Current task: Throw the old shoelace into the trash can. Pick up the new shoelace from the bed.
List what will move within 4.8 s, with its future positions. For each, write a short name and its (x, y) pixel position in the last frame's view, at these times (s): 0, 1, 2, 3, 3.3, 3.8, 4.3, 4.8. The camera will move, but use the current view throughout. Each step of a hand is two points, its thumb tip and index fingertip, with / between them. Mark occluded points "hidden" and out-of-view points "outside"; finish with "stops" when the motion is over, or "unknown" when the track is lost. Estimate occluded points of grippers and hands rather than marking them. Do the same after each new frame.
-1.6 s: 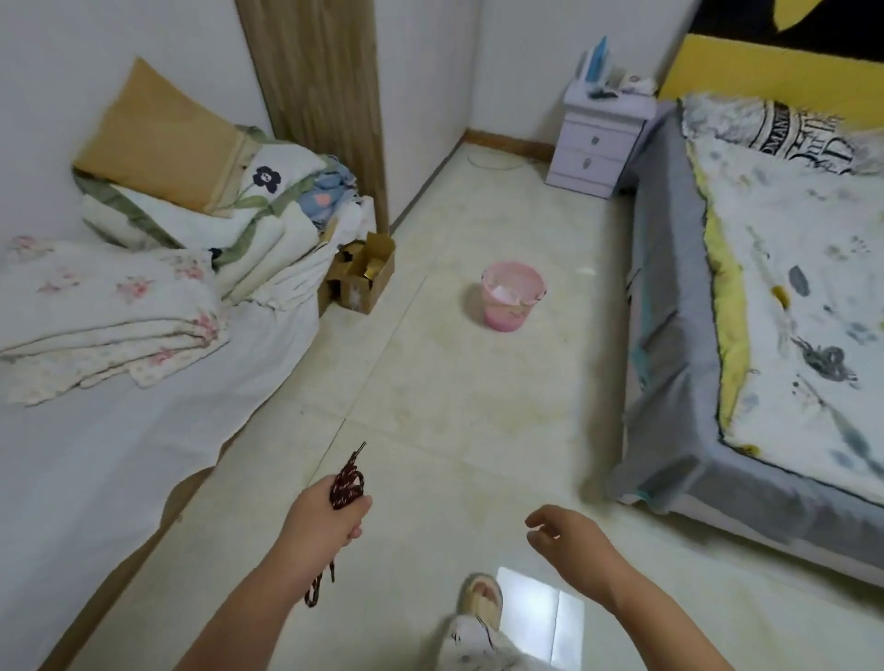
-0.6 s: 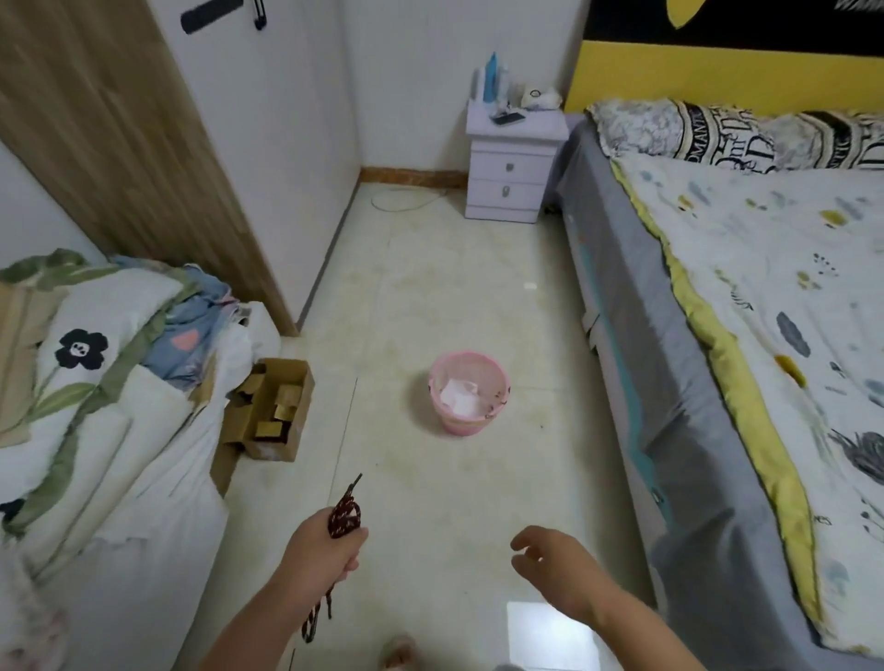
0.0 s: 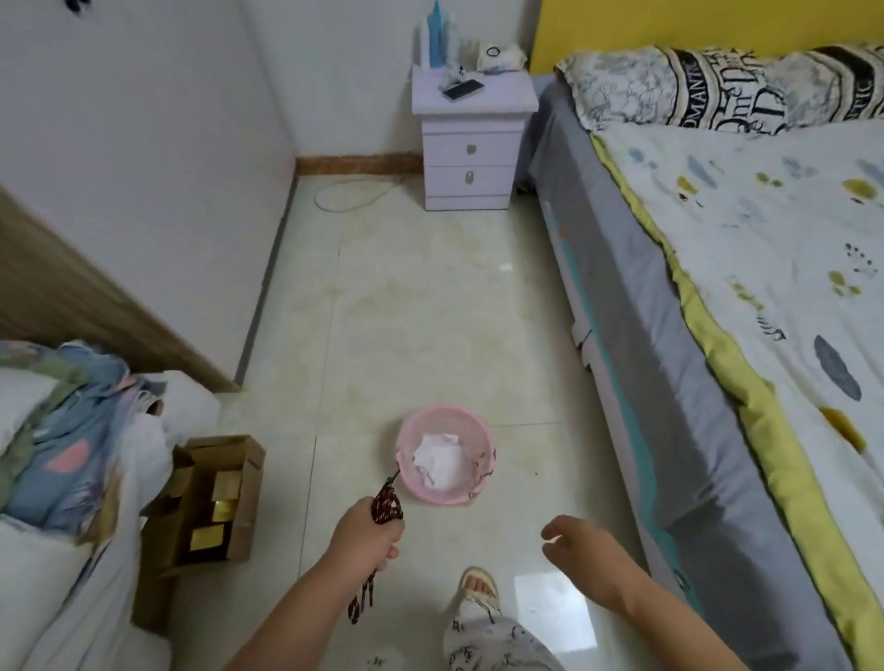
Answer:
dark red patterned shoelace: (385, 508) (465, 392) hidden hidden hidden hidden hidden hidden
left hand: (395, 531)/(391, 526) (438, 402)/(441, 405) outside outside outside outside outside unknown
right hand: (544, 540)/(535, 531) (540, 458)/(531, 448) outside outside outside outside unknown

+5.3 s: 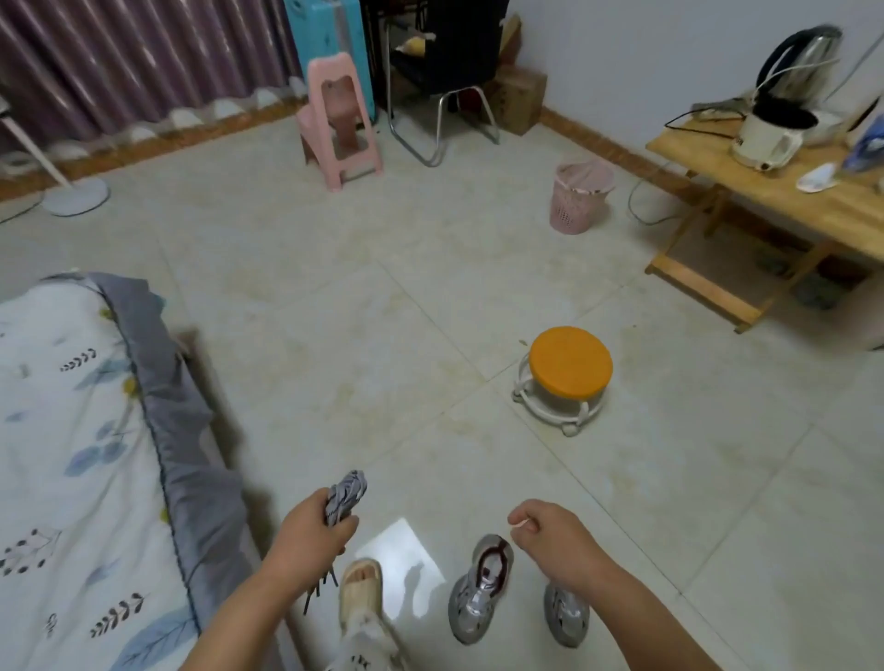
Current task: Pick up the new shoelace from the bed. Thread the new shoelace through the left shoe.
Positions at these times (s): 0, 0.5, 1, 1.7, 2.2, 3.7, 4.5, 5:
grey shoelace: (345, 497) (259, 302) (384, 248) (532, 176) (620, 246) (880, 642) (596, 540) (605, 549)
left hand: (351, 521)/(345, 521) (264, 338)/(261, 335) (379, 289)/(379, 286) (515, 204)/(516, 204) (595, 279)/(596, 273) (812, 615)/(832, 641) (582, 530)/(584, 545) (583, 552)/(586, 560)
right hand: (514, 524)/(505, 520) (397, 396)/(394, 394) (485, 336)/(486, 339) (571, 286)/(571, 284) (569, 363)/(571, 361) (681, 578)/(689, 583) (544, 535)/(547, 542) (552, 550)/(557, 558)

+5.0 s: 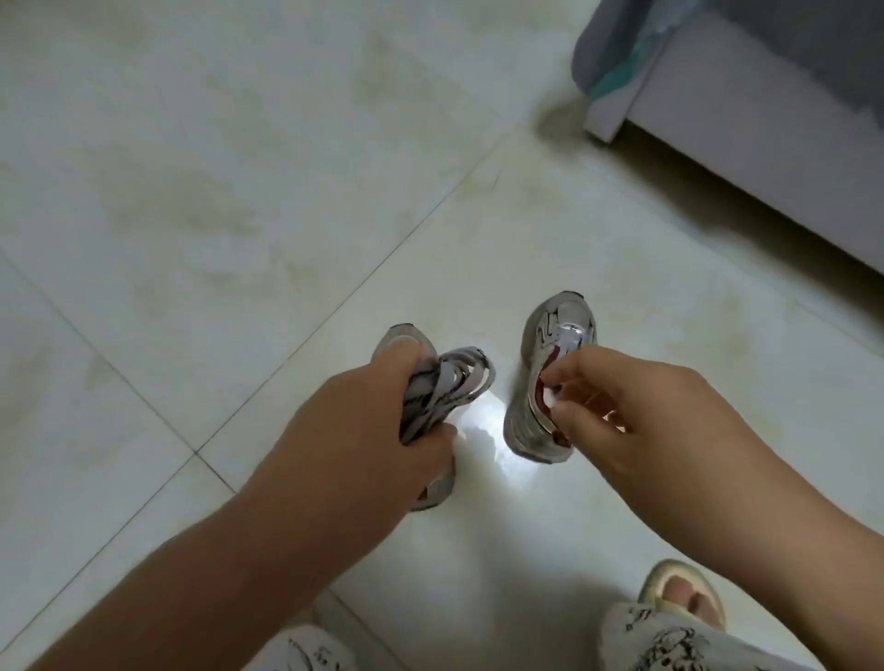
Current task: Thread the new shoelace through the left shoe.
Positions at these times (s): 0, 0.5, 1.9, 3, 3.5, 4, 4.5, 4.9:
grey shoelace: (445, 387) (532, 461) (671, 368) (429, 572) (345, 478) (500, 422) (511, 396) (473, 386)
grey shoelace: hidden hidden hidden (601, 376) outside (754, 392) (709, 404) (694, 394)
left hand: (453, 412)/(442, 390) (570, 515)/(544, 456) (371, 323)/(364, 367) (520, 332)/(578, 488) (347, 223)/(381, 251) (548, 263)/(574, 279) (555, 281)/(573, 293) (506, 271)/(515, 283)
right hand: (551, 394)/(528, 377) (620, 493)/(592, 385) outside (688, 445)/(661, 391) outside outside (554, 450)/(563, 408) (583, 416)/(592, 403)

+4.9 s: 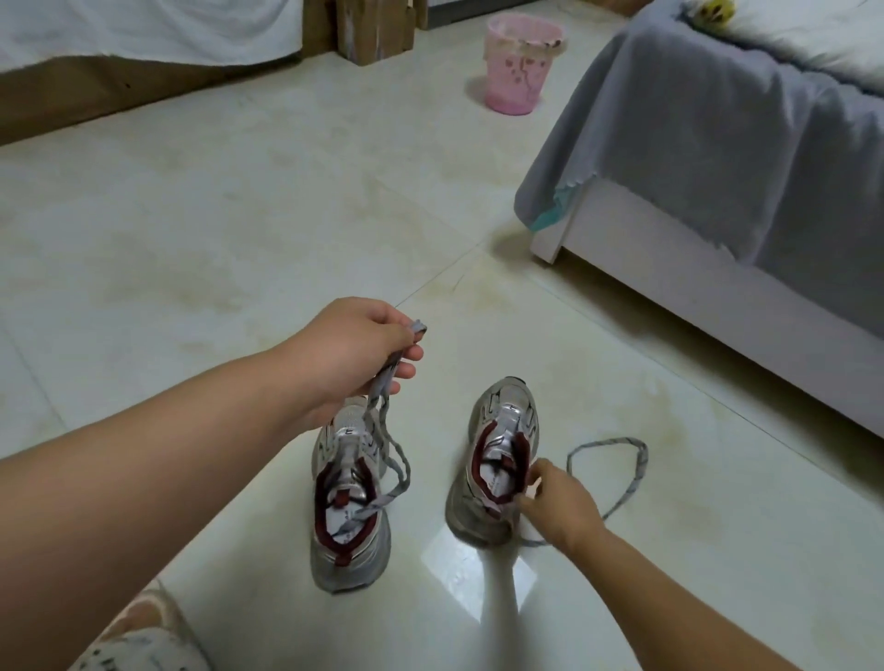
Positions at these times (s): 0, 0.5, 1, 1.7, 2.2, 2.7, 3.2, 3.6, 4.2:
grey shoelace: (384, 422) (379, 428) (407, 339) (268, 281) (319, 369) (280, 454) (381, 403) (380, 420) (375, 431)
grey shoelace: (615, 473) (594, 474) (544, 428) stops
left hand: (417, 326)/(424, 336) (413, 343)/(417, 357) (375, 319)/(386, 334) (86, 148)/(101, 174) (315, 362)/(327, 377) (323, 382)/(305, 412) (328, 408)/(332, 413) (354, 430)/(356, 438) (359, 430)/(355, 438)
right hand: (515, 495)/(525, 484) (591, 486)/(605, 471) (401, 370)/(385, 382) (427, 332)/(413, 360) (312, 345)/(336, 374) (346, 401)/(345, 401) (382, 423)/(385, 417) (376, 428)/(376, 433) (375, 434)/(364, 440)

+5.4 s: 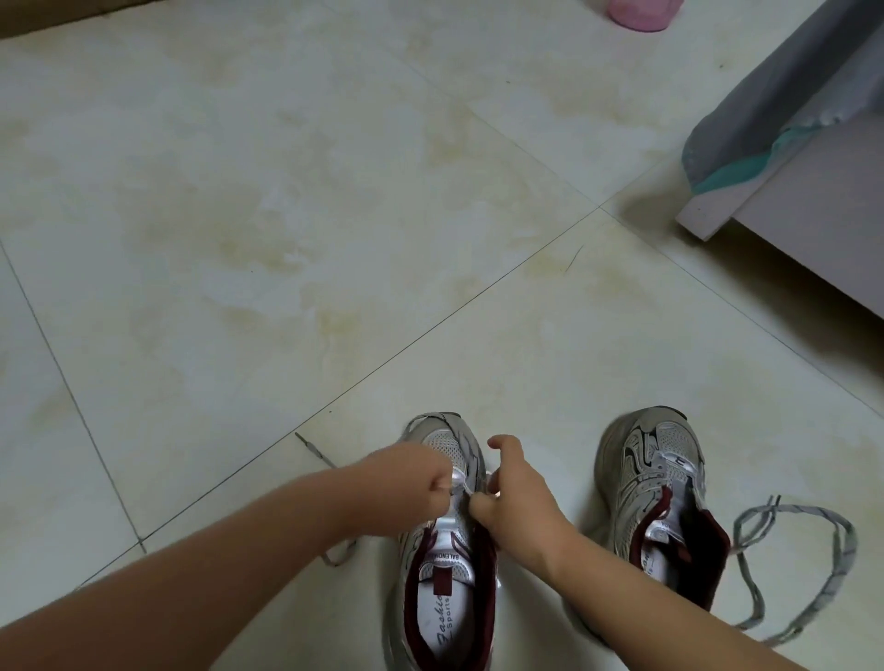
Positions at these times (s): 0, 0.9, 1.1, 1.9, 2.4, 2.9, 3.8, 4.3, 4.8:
grey shoelace: (338, 553) (493, 430) (543, 408) (481, 360) (469, 303) (414, 383) (417, 384) (408, 386) (409, 381)
left hand: (444, 483)/(438, 501) (461, 532)/(451, 464) (457, 514)/(450, 473) (414, 423)/(409, 454) (399, 477)/(395, 478) (404, 459)/(384, 477) (415, 480)/(410, 486) (412, 502)/(402, 491) (417, 487)/(411, 484)
right hand: (471, 492)/(478, 444) (537, 320)/(522, 378) (635, 270)/(621, 307) (534, 310)/(531, 355) (488, 358)/(515, 324) (450, 486)/(439, 489) (444, 470)/(427, 459) (444, 472)/(433, 463) (439, 474)/(442, 468)

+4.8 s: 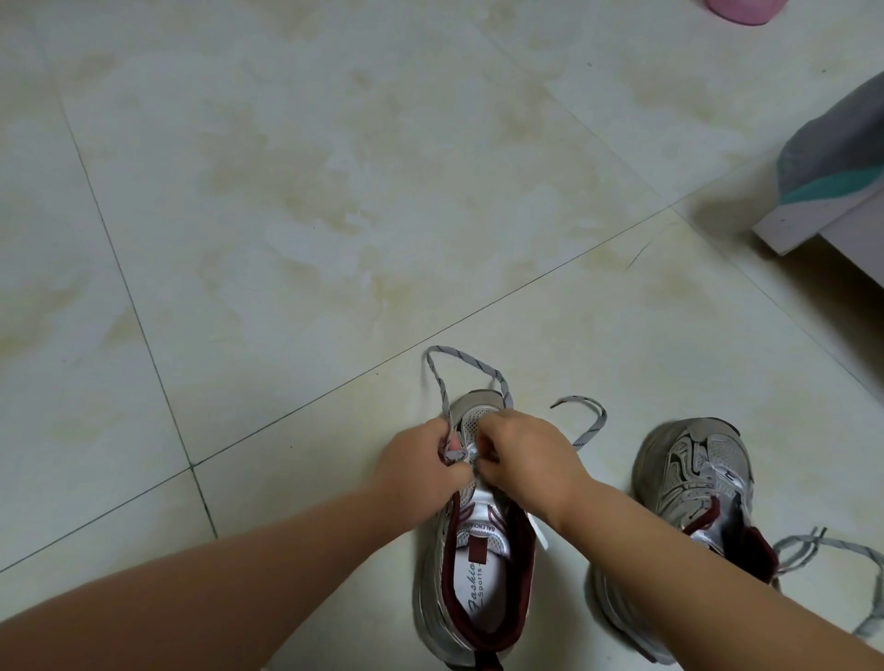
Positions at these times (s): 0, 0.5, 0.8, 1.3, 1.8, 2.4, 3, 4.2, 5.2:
grey shoelace: (463, 356) (463, 355) (461, 360) (633, 394) (509, 458) (500, 459) (425, 367) (503, 483) (448, 446)
silver sneaker with maroon lining: (474, 528) (475, 529) (474, 525) (486, 506) (482, 521) (471, 533) (466, 534) (466, 534) (464, 524)
left hand: (459, 459)/(455, 455) (465, 458)/(447, 460) (455, 463)/(451, 455) (444, 451)/(440, 431) (447, 458)/(448, 406) (450, 468)/(461, 417) (440, 216)/(450, 241) (541, 234)/(549, 299) (407, 495)/(463, 456)
right hand: (482, 450)/(485, 445) (487, 462)/(481, 445) (474, 449)/(482, 464) outside (502, 469)/(528, 462) (529, 397)/(604, 460) (505, 452)/(481, 430) (487, 298)/(468, 339) (479, 412)/(481, 417)

